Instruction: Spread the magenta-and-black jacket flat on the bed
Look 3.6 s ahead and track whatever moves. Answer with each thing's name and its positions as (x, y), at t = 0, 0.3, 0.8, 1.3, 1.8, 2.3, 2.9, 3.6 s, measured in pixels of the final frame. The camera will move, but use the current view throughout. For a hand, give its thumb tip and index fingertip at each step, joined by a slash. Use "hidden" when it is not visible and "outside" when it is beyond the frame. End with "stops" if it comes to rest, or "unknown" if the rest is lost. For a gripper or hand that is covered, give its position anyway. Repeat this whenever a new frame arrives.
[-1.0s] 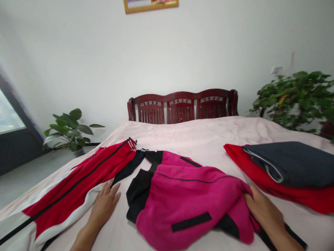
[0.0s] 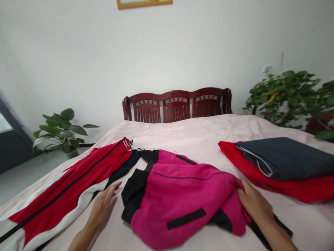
magenta-and-black jacket: (189, 197) (189, 197) (165, 198) (172, 209) (166, 213) (165, 215) (169, 199) (167, 189)
left hand: (113, 187)/(121, 181) (139, 190)/(139, 181) unknown
right hand: (239, 186)/(236, 182) (239, 186)/(234, 181) (239, 192)/(223, 180) (203, 171)/(201, 169) (185, 206)/(193, 215) (160, 187)/(160, 182) unknown

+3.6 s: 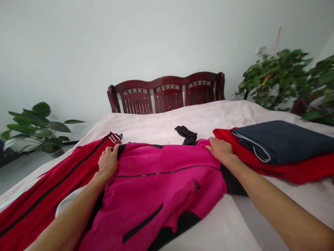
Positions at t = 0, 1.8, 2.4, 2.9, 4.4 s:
magenta-and-black jacket: (162, 185) (158, 198) (162, 193) (165, 199) (166, 201)
left hand: (117, 154)/(119, 146) (95, 150)/(94, 145) outside/(96, 241) unknown
right hand: (206, 146)/(208, 142) (204, 174)/(198, 171) (220, 207)/(207, 188) (243, 216)/(227, 213) (208, 196)/(199, 183)

